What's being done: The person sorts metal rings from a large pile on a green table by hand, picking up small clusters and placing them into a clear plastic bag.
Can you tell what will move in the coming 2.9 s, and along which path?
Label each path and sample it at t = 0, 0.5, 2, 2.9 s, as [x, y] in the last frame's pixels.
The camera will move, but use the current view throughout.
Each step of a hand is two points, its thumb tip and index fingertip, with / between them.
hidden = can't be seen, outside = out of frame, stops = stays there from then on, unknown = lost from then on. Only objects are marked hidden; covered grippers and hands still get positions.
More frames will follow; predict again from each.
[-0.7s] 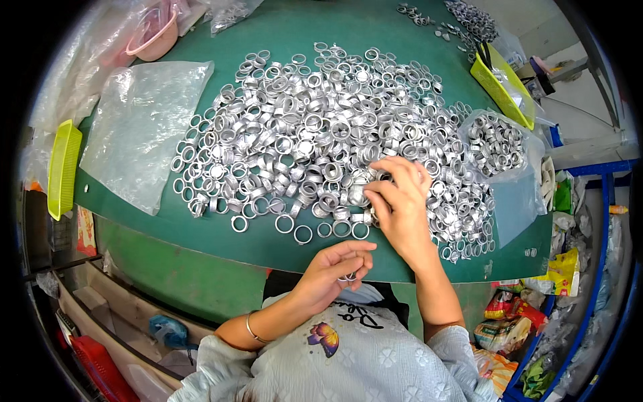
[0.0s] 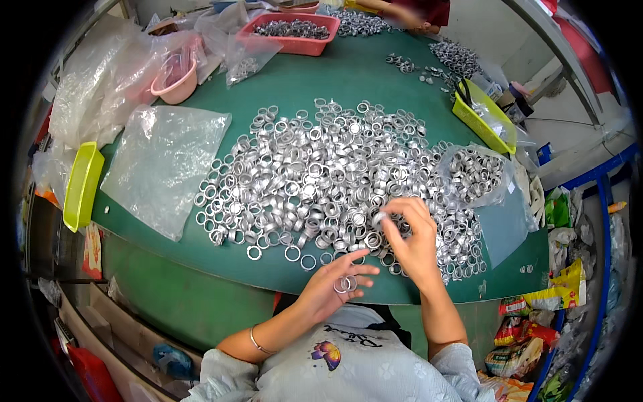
small bunch of metal rings: [345, 284] hidden [360, 229] [351, 214]
silver metal ring: hidden hidden [355, 158] [356, 182]
left hand: [351, 257]/[367, 253] [384, 210]/[392, 198] [360, 200]/[382, 200] [326, 180]/[371, 189]
right hand: [383, 222]/[388, 214] [384, 177]/[391, 162] [361, 168]/[362, 160] [368, 189]/[360, 181]

